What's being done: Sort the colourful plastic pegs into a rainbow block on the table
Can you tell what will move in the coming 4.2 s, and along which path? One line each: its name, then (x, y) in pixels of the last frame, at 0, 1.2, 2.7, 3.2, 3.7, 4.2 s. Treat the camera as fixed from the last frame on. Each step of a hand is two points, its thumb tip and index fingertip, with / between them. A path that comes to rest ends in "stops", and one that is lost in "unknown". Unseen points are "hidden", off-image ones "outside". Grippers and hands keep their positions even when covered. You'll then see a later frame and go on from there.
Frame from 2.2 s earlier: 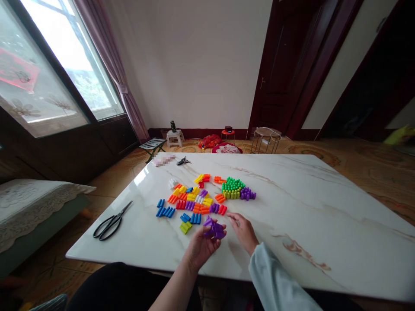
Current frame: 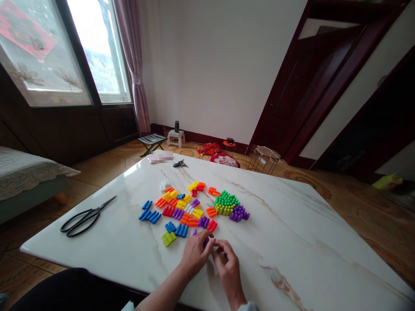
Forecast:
purple peg bunch: (209, 244) (209, 248) (225, 241) (250, 221) (247, 220) (246, 218)
left hand: (213, 239)/(214, 239) (215, 244)/(216, 244) (216, 247)/(213, 241) (213, 243)/(213, 247) stops
right hand: (216, 251)/(215, 242) (211, 254)/(209, 253) (228, 243)/(228, 239) (252, 224)/(253, 219) (251, 225)/(255, 220) (220, 239)/(218, 239)

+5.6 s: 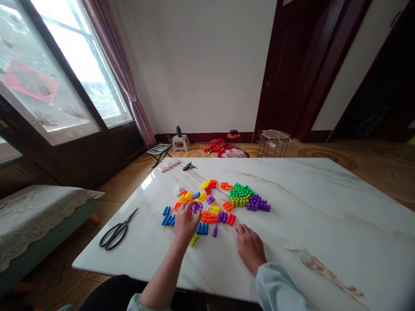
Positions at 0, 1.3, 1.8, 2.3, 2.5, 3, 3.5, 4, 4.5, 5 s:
purple peg block: (196, 207) (266, 214) (263, 209) stops
purple peg block: (222, 217) (222, 217) (222, 217) (222, 217) (222, 217) (222, 217) (224, 216) (221, 217) (228, 222) (236, 226)
left hand: (200, 211)/(199, 205) (229, 231)/(233, 232) (228, 231)/(233, 232) (227, 232)/(233, 231) (227, 233)/(233, 231) (221, 227)/(228, 212) (221, 225)/(227, 212) (222, 221)/(226, 216) (237, 235)/(238, 229) (231, 230)/(234, 228)
right hand: (242, 233)/(237, 234) (270, 215)/(271, 214) (271, 216)/(270, 213) (247, 223)/(246, 226) (241, 227)/(241, 229) (240, 227)/(241, 229) (241, 227)/(241, 229) (242, 227)/(240, 230) (238, 231)/(232, 227) (240, 228)/(234, 225)

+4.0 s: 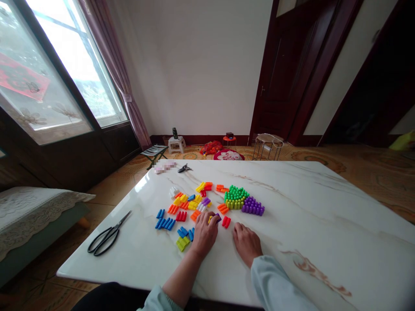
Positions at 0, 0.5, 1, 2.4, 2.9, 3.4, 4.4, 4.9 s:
purple peg block: (216, 219) (223, 224) (230, 229) (253, 213) stops
purple peg block: (206, 201) (206, 201) (206, 201) (206, 201) (206, 201) (206, 201) (221, 222) (222, 229)
left hand: (217, 223)/(221, 218) (231, 238)/(233, 232) (225, 232)/(229, 230) (226, 234)/(229, 224) (225, 234)/(229, 224) (224, 233)/(229, 228) (219, 224)/(221, 221) (219, 233)/(223, 231)
right hand: (236, 230)/(235, 232) (233, 233)/(226, 229) (235, 231)/(229, 228) (256, 224)/(250, 223) (253, 223)/(250, 217) (230, 228)/(225, 223) (227, 229)/(225, 216) (227, 229)/(222, 226)

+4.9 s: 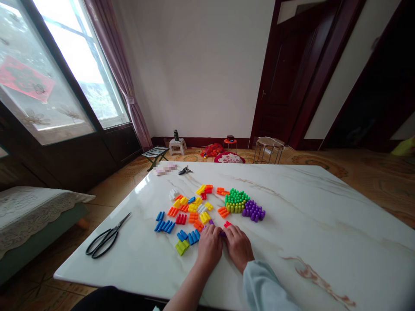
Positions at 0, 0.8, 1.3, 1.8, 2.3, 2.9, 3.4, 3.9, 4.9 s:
purple peg block: (222, 233) (251, 222) (247, 216) stops
red peg block: (228, 225) (228, 225) (228, 225) (228, 225) (228, 225) (229, 228) (218, 217) stops
blue peg block: (193, 237) (193, 237) (193, 237) (193, 237) (193, 237) (195, 231) (205, 231) (221, 240) (232, 232)
left hand: (219, 237)/(223, 235) (219, 237)/(224, 233) (219, 237)/(223, 233) (218, 237)/(223, 234) (214, 253)/(223, 251) (198, 232)/(194, 225) (208, 235)/(206, 227) (220, 245)/(223, 240) (225, 251)/(226, 231)
right hand: (227, 233)/(222, 230) (255, 225)/(256, 223) (248, 231)/(246, 221) (238, 232)/(236, 233) (238, 233)/(236, 232) (237, 236)/(233, 236) (227, 244)/(222, 227) (227, 242)/(222, 229) (236, 234)/(234, 229)

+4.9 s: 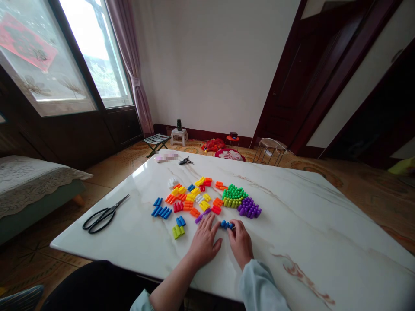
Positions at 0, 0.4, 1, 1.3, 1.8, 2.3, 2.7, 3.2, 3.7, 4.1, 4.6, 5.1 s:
blue peg block: (227, 225) (229, 219) (225, 217) (224, 218) (227, 220) (226, 221) (227, 220) (224, 222) (224, 221) (226, 207) stops
left hand: (219, 241)/(222, 223) (219, 241)/(222, 223) (219, 241)/(222, 223) (219, 241)/(222, 223) (220, 241)/(222, 223) (217, 235)/(220, 230) (110, 248)/(116, 243) (222, 232)/(228, 217) (218, 226)/(221, 215) (219, 227)/(222, 224) (219, 227)/(223, 226) (220, 230)/(225, 227)
right hand: (231, 227)/(229, 222) (233, 221)/(231, 216) (230, 221)/(231, 218) (226, 221)/(223, 215) (231, 219)/(233, 213) (225, 222)/(227, 213) (230, 225)/(227, 215) (231, 230)/(224, 227) (230, 223)/(228, 217) (230, 209)/(229, 204) (230, 220)/(221, 211) (226, 225)/(220, 213)

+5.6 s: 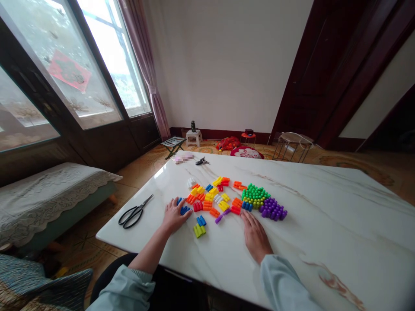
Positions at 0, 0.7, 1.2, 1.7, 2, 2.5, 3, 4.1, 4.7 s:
blue peg bunch: (182, 207) (182, 207) (239, 227) (239, 227) (240, 226) (234, 230) (234, 231) (233, 229) (236, 228)
small blue peg block: hidden hidden hidden (253, 225) (255, 225) (261, 219) (263, 211) stops
left hand: (189, 210)/(186, 199) (183, 210)/(187, 208) (235, 234)/(242, 233) (234, 234)/(241, 233) (234, 233)/(241, 233) (234, 232)/(240, 231) (234, 231)/(240, 230) (234, 231)/(239, 226) (233, 233)/(235, 215)
right hand: (248, 226)/(240, 213) (249, 226)/(240, 213) (245, 229)/(239, 220) (245, 231)/(241, 227) (246, 227)/(242, 225) (261, 221)/(252, 217) (262, 237)/(253, 229) (253, 223)/(250, 212) (237, 231)/(238, 229)

